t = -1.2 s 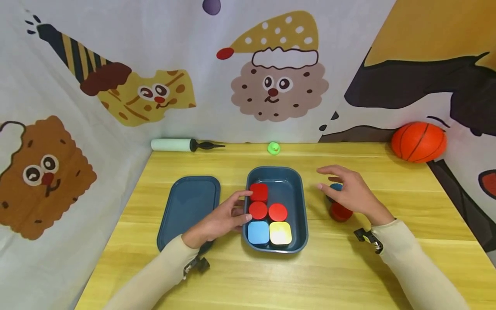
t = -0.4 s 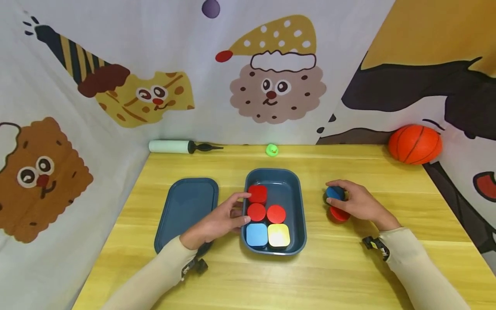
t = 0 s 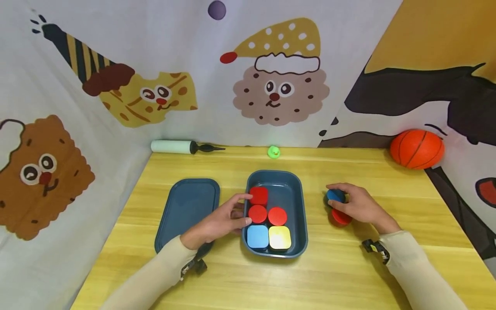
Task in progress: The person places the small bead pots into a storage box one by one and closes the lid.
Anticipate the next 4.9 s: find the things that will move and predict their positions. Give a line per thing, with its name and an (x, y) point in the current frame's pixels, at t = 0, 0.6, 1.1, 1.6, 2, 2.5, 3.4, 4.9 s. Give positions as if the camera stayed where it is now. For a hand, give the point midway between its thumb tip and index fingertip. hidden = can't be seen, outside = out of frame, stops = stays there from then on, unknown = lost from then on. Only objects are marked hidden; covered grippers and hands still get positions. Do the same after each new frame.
round bead pot with blue lid: (336, 198) (328, 189) (310, 186) (288, 192) (277, 196) stops
right hand: (330, 195) (323, 187) (304, 186) (283, 194) (273, 197) (272, 200) (284, 190) (331, 201)

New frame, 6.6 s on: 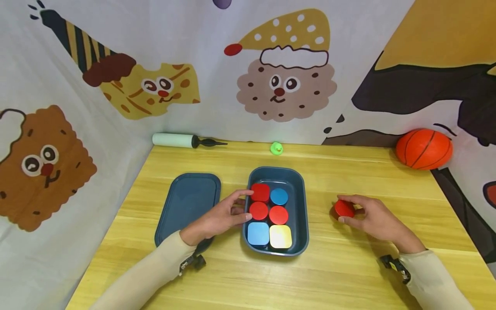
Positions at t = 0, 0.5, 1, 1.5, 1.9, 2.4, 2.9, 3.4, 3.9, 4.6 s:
round bead pot with red lid: (344, 210) (336, 195) (325, 179) (304, 170) (288, 168) (274, 171) (272, 174) (271, 178) stops
right hand: (341, 209) (333, 195) (322, 178) (301, 171) (284, 170) (270, 173) (269, 176) (269, 180) (270, 182) (274, 180)

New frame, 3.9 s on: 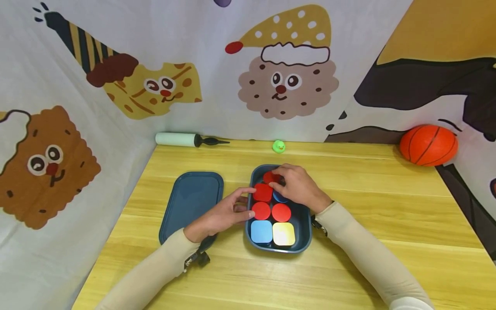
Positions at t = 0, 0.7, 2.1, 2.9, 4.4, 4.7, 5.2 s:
dark blue storage box lid: (191, 208) (191, 208) (191, 208) (191, 208) (186, 201) (192, 195) (214, 194)
left hand: (257, 202) (257, 201) (190, 191) (169, 203) (159, 197) (165, 192) (184, 193)
right hand: (272, 180) (277, 178) (213, 189) (203, 203) (214, 197) (220, 193) (245, 185)

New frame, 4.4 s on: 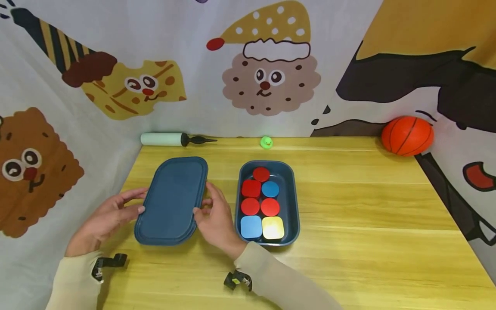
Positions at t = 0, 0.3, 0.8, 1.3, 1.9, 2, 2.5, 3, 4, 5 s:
dark blue storage box lid: (173, 201) (179, 194) (202, 192) (228, 191) (253, 175) (256, 169) (261, 156) (263, 174) (262, 189) (264, 203)
left hand: (146, 198) (152, 192) (171, 193) (197, 193) (221, 186) (225, 186) (232, 173) (234, 166) (236, 164) (241, 178)
right hand: (201, 195) (207, 191) (232, 182) (259, 168) (283, 149) (288, 146) (298, 151) (301, 179) (295, 187) (293, 198)

